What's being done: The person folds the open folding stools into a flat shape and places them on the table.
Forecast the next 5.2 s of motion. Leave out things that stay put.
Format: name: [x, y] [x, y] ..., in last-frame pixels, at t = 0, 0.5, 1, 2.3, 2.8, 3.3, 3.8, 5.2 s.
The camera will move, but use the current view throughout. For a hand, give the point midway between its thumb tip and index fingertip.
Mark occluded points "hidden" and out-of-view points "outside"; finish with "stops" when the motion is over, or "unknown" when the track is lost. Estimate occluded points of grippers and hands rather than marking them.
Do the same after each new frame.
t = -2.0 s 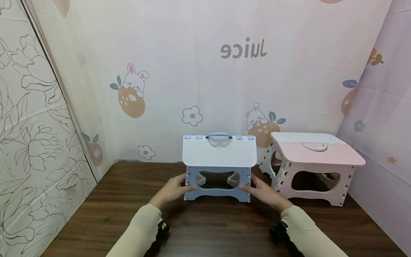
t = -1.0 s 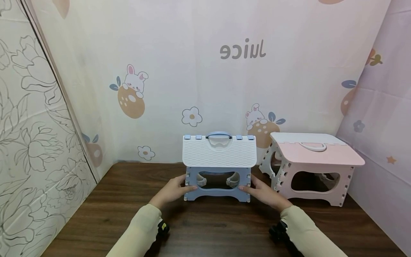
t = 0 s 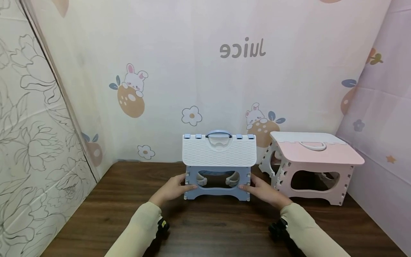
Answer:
left hand: [202, 183] [202, 181] [199, 176] [193, 163] stops
right hand: [247, 178] [249, 177] [252, 175] [255, 167] stops

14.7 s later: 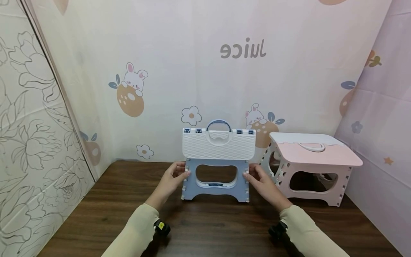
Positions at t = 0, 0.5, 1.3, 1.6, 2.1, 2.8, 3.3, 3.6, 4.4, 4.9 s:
blue and white folding stool: [217, 163] [217, 165] [217, 168] [217, 170] [217, 172] [216, 174] [216, 175] [215, 177] [214, 179] [212, 180]
left hand: [195, 169] [195, 170] [195, 172] [195, 173] [194, 174] [194, 174] [193, 176] [193, 177] [192, 179] [190, 180]
right hand: [251, 171] [252, 172] [251, 175] [252, 177] [252, 178] [251, 179] [250, 180] [250, 181] [248, 184] [246, 185]

